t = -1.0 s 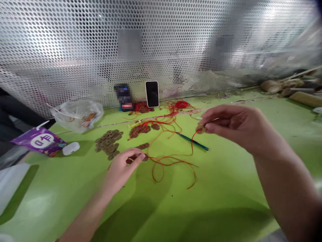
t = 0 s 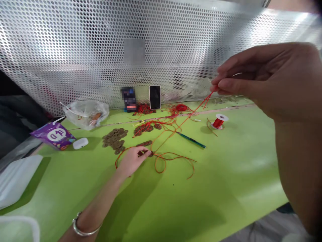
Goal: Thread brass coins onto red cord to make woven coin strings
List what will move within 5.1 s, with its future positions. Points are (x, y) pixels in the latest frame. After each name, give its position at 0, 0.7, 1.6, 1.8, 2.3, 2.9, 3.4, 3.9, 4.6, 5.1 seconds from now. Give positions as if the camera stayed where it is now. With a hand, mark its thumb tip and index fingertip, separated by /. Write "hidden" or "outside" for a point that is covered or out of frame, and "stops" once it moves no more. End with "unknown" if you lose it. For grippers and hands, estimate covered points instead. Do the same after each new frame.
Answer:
red cord with woven brass coins: (149, 154) (150, 150) (154, 154) (153, 154) (153, 153) (154, 152) (154, 151) (155, 153) stops
single brass coin: (214, 88) (232, 79) (173, 157) (167, 165) (169, 163) (165, 152) (165, 150) (158, 152) (162, 153) (160, 155)
left hand: (154, 151)/(151, 156) (151, 148)/(149, 151) (157, 151)/(155, 158) (157, 151)/(154, 158) (156, 149)/(153, 156) (156, 149)/(154, 156) (156, 149)/(154, 155) (158, 150)/(156, 157) (158, 150)/(156, 158) (160, 151)/(158, 159)
right hand: (218, 88)/(218, 71) (237, 78)/(239, 67) (162, 158)/(157, 153) (164, 157)/(160, 149) (170, 165)/(171, 166) (166, 153)/(166, 153) (169, 152)/(162, 144) (167, 153)/(165, 152) (165, 156)/(162, 152) (167, 156)/(163, 157)

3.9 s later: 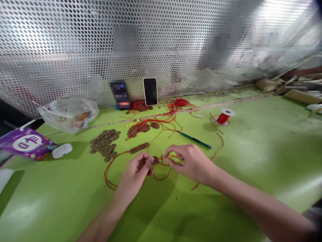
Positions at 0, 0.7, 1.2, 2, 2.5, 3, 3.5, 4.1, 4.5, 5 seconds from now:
red cord with woven brass coins: (152, 161) (153, 162) (155, 163) (156, 162) (158, 164) (156, 163) (156, 163) (158, 165) stops
single brass coin: (156, 160) (160, 162) (158, 166) (163, 165) (166, 163) (162, 160) (161, 163) stops
left hand: (155, 157)/(153, 165) (155, 157)/(153, 166) (158, 160)/(156, 168) (159, 159)/(157, 168) (162, 162)/(159, 170) (159, 159)/(156, 168) (159, 160)/(157, 167) (162, 162)/(159, 169) stops
right hand: (167, 160)/(164, 158) (165, 164)/(161, 158) (167, 164)/(163, 166) (170, 159)/(165, 160) (168, 156)/(165, 156) (164, 160)/(164, 158) (161, 165)/(165, 163) (166, 165)/(163, 164) (164, 162)/(164, 162) (165, 160)/(165, 159)

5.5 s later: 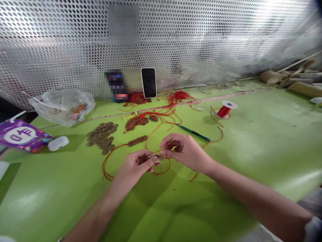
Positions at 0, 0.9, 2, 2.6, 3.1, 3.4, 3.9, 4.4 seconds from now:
red cord with woven brass coins: (155, 158) (142, 147) (137, 143) (152, 155) (153, 155) (155, 155) (157, 158) (158, 158)
single brass coin: (156, 159) (145, 146) (138, 144) (155, 153) (157, 154) (158, 154) (161, 157) (161, 157)
left hand: (160, 158)/(158, 161) (146, 148)/(143, 151) (139, 146)/(135, 147) (153, 156)/(151, 158) (156, 156)/(154, 158) (157, 157)/(155, 159) (159, 159)/(157, 161) (160, 159)/(159, 161)
right hand: (162, 154)/(161, 150) (164, 166)/(155, 152) (195, 115)/(194, 116) (183, 129)/(176, 125) (177, 141)/(173, 141) (174, 140)/(173, 142) (164, 151)/(164, 155) (164, 153)/(162, 156)

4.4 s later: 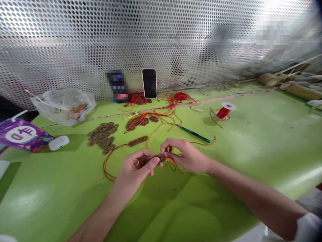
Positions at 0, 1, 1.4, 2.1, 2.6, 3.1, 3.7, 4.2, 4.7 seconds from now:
red cord with woven brass coins: (158, 158) (155, 157) (155, 154) (149, 150) (154, 155) (156, 156) (156, 156) (158, 153) (158, 151)
single brass coin: (162, 157) (158, 157) (158, 153) (152, 149) (156, 153) (158, 156) (160, 155) (164, 151) (164, 150)
left hand: (160, 159)/(159, 161) (159, 159)/(156, 161) (156, 156)/(153, 158) (152, 151)/(149, 154) (156, 155)/(152, 159) (159, 158)/(154, 159) (154, 153)/(155, 158) (153, 159)/(156, 150) (152, 157)/(156, 147)
right hand: (165, 153)/(163, 156) (161, 162)/(159, 161) (204, 107)/(203, 110) unknown

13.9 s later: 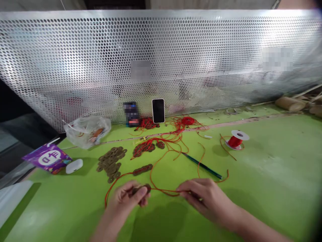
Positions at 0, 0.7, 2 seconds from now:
red cord with woven brass coins: (143, 190) (127, 176) (153, 229)
single brass coin: (147, 188) (131, 174) (160, 227)
left hand: (149, 189)/(148, 197) (132, 177)/(129, 181) (159, 228)/outside
right hand: (182, 194)/(177, 196) (210, 152)/(212, 155) (114, 175)/(116, 168)

